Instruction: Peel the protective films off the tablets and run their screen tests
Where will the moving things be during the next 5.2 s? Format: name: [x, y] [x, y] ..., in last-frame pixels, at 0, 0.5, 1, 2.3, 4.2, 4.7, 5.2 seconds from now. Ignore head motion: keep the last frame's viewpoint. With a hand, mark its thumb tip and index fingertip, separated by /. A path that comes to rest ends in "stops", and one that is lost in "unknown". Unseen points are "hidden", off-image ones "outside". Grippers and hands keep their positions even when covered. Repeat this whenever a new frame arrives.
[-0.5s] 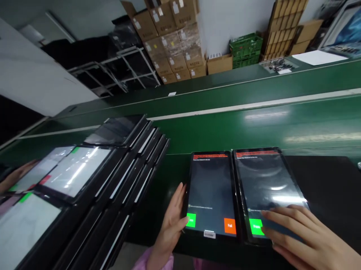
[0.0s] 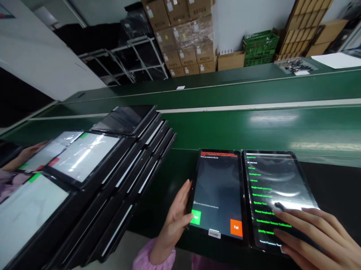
flat black foam tray with two tablets: [276, 201] [276, 201] [276, 201] [276, 201] hidden [275, 154] [297, 128]
clear protective film: [278, 200] [278, 200] [278, 200] [278, 200] [278, 200] [272, 151] [294, 126]
clear protective film: [218, 194] [218, 194] [218, 194] [218, 194] [218, 194] [214, 148] [253, 127]
left hand: [192, 211]/[188, 182] [202, 160]/[204, 150] [207, 163]/[211, 156] [218, 166]/[219, 154] [187, 179]/[186, 190] [189, 134]/[200, 149] [248, 180]/[231, 174]
right hand: [288, 248]/[269, 236] [258, 163]/[251, 154] [260, 162]/[253, 157] [309, 167]/[290, 158] unknown

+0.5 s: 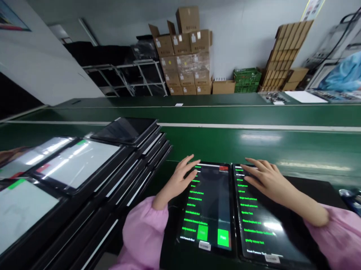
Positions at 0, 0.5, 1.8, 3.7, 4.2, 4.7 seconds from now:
flat black foam tray with two tablets: [262, 214] [262, 214] [262, 214] hidden [259, 168] [273, 147]
clear protective film: [264, 214] [264, 214] [264, 214] [264, 214] [257, 166] [271, 145]
clear protective film: [208, 205] [208, 205] [208, 205] [208, 205] [207, 161] [241, 144]
left hand: [195, 172]/[198, 163] [200, 175]/[204, 169] [210, 178]/[212, 167] [181, 190]/[177, 203] [185, 147]/[194, 161] [236, 190]/[221, 185]
right hand: [245, 175]/[240, 168] [247, 175]/[241, 170] [285, 180]/[272, 172] unknown

